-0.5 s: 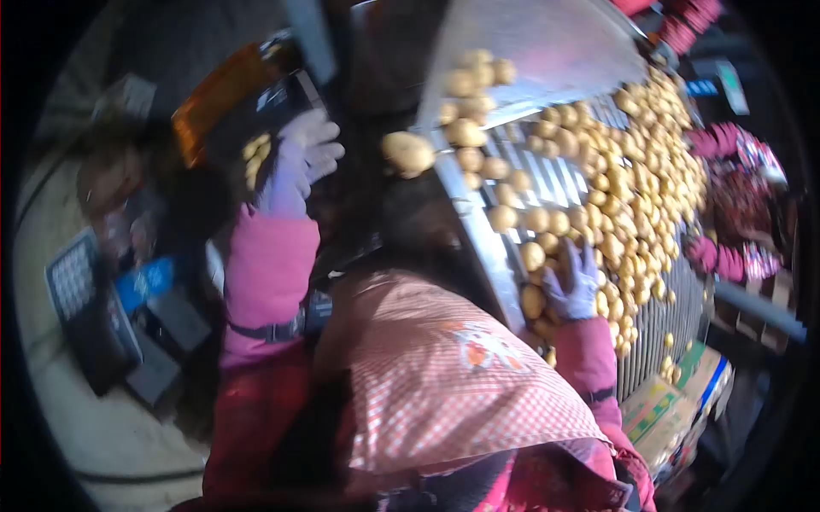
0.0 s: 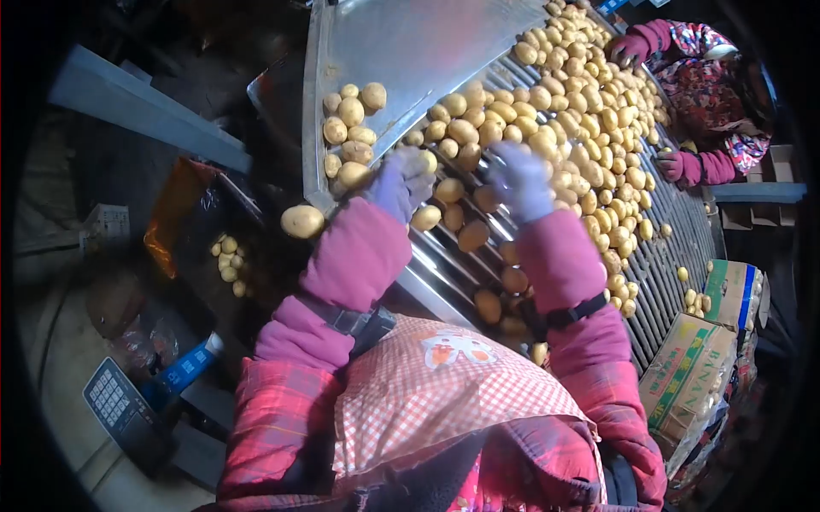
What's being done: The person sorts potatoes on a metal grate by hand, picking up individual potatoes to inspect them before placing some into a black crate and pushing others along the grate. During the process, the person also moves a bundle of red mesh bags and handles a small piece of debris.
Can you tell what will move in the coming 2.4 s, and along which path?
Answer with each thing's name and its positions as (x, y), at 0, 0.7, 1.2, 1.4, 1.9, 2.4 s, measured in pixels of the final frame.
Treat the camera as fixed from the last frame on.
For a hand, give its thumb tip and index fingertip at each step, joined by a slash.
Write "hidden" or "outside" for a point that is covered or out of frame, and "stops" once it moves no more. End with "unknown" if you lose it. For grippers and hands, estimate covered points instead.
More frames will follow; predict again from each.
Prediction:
round tan potato: hidden (475, 156) (434, 176) (429, 194) (410, 185) (422, 180)
oval yellow potato: hidden hidden (535, 138) (505, 139) (413, 154) (409, 150)
brownish potato: hidden hidden hidden hidden (453, 129) (441, 156)
left hand: (404, 149)/(419, 151) (425, 147)/(439, 154) (413, 138)/(443, 147) (429, 146)/(451, 158) (392, 131)/(432, 148) (395, 116)/(454, 122)
right hand: (488, 171)/(490, 150) (473, 139)/(476, 127) (523, 154)/(531, 127) (490, 155)/(498, 131) (450, 129)/(456, 111) (464, 134)/(473, 109)

